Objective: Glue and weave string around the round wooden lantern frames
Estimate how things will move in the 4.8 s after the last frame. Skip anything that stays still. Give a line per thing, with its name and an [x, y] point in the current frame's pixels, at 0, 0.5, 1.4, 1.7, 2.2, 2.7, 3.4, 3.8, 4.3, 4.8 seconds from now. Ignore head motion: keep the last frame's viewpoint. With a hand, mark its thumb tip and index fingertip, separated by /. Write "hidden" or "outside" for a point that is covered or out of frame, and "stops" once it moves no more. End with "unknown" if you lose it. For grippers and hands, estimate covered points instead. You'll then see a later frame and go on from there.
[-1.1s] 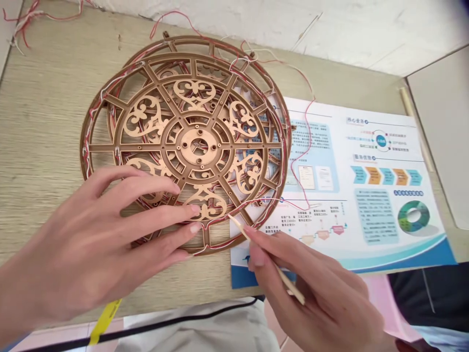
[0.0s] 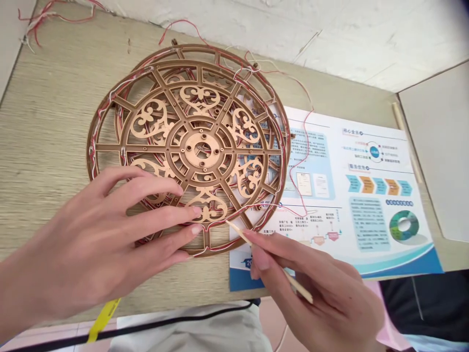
short wooden glue stick: [270, 261] [251, 269] [282, 259] [272, 256] [296, 265] [359, 312] [363, 314] [379, 201] [337, 209] [337, 209]
red and white string: [236, 214] [236, 214] [236, 214] [236, 214] [236, 214] [236, 214] [236, 214] [236, 214] [236, 214] [223, 218]
left hand: [182, 252]/[197, 234] [182, 250]/[195, 234] [183, 251]/[196, 233] [183, 252]/[197, 234] [188, 268]/[196, 238] [186, 283]/[192, 226] [259, 271]/[231, 221] [230, 254]/[226, 214] [230, 233]/[203, 226] [233, 232]/[200, 223]
right hand: [256, 249]/[237, 237] [247, 260]/[226, 238] [267, 233]/[254, 228] [259, 233]/[244, 228] [289, 240]/[272, 237] [393, 317]/[355, 285] outside/[378, 315] [398, 211]/[365, 213] [272, 227]/[259, 218] [240, 206]/[238, 213]

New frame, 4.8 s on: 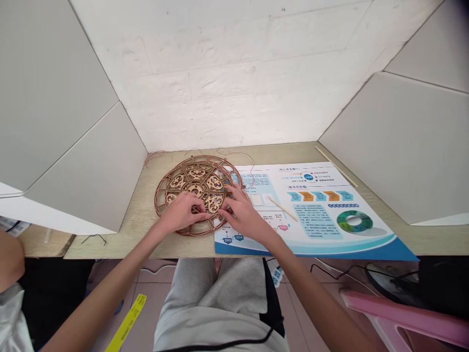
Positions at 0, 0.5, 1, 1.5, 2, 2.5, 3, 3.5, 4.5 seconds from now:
left hand: [213, 214]/[203, 217] [211, 217]/[204, 218] [210, 218]/[205, 218] [208, 217]/[205, 219] [207, 219]/[205, 220] [207, 220]/[205, 220] [204, 221]/[206, 221] [207, 221]/[206, 221] [209, 217]/[208, 218]
right hand: [220, 209]/[222, 215] [221, 213]/[223, 218] [222, 214]/[224, 221] [214, 214]/[221, 220] [213, 216]/[220, 222] [214, 219]/[218, 224] [214, 219]/[217, 224] [214, 215]/[219, 222] [219, 209]/[225, 213]

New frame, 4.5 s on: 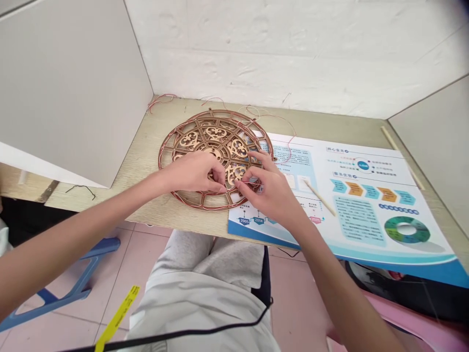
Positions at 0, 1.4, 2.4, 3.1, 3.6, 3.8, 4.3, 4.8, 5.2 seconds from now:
round ornate wooden lantern frame: [210, 157] [210, 157] [210, 157] [211, 156] [209, 156] [208, 156] [205, 160] [200, 164] [200, 164]
red and white string: [230, 189] [230, 188] [230, 188] [232, 186] [251, 182] [250, 186] [245, 198] [248, 185] [246, 184]
left hand: [223, 189]/[221, 190] [219, 190]/[222, 192] [220, 191]/[223, 192] [227, 182]/[220, 188] [241, 187]/[226, 186] [240, 188]/[230, 176] [229, 200]/[218, 187] [226, 198]/[222, 180] [232, 192]/[218, 183]
right hand: [238, 182]/[244, 188] [240, 182]/[245, 187] [239, 181]/[245, 187] [240, 181]/[246, 187] [268, 167]/[268, 172] [267, 181]/[267, 183] [260, 204]/[262, 203] [259, 174]/[261, 179] [253, 178]/[260, 183]

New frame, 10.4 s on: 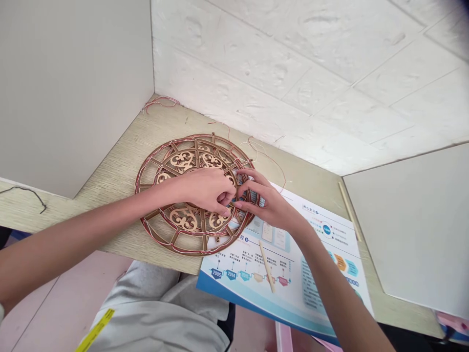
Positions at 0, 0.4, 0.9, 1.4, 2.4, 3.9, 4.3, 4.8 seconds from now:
round ornate wooden lantern frame: [193, 187] [193, 187] [193, 187] [193, 187] [195, 184] [213, 180] [210, 182] [203, 187]
red and white string: [232, 204] [233, 205] [235, 203] [235, 205] [238, 197] [254, 199] [249, 204] [243, 208]
left hand: [227, 214]/[219, 207] [227, 214]/[220, 207] [228, 214]/[226, 202] [227, 206]/[225, 201] [230, 196]/[228, 189] [236, 200]/[248, 193] [232, 203]/[246, 198] [230, 201]/[239, 199]
right hand: [234, 204]/[238, 201] [236, 203]/[237, 203] [238, 202]/[237, 204] [238, 203]/[238, 205] [241, 193]/[240, 195] [256, 197]/[256, 203] [251, 203]/[250, 208] [244, 206]/[243, 210]

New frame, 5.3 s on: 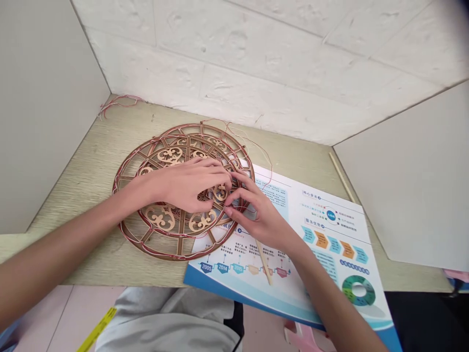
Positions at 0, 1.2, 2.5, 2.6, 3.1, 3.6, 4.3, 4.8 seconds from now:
red and white string: [224, 209] [230, 200] [243, 203] [241, 197] [228, 187] [229, 187] [225, 213] [227, 210]
left hand: [209, 199]/[221, 197] [225, 204]/[227, 193] [221, 210]/[233, 188] [221, 210]/[234, 185] [220, 211]/[222, 191] [221, 212]/[216, 199] [219, 210]/[215, 201] [221, 208]/[215, 201]
right hand: [225, 207]/[225, 208] [231, 198]/[230, 197] [250, 201]/[255, 208] [244, 194]/[251, 201] [227, 184]/[234, 190] [230, 184]/[235, 189] [228, 234]/[220, 221] [229, 232]/[221, 221]

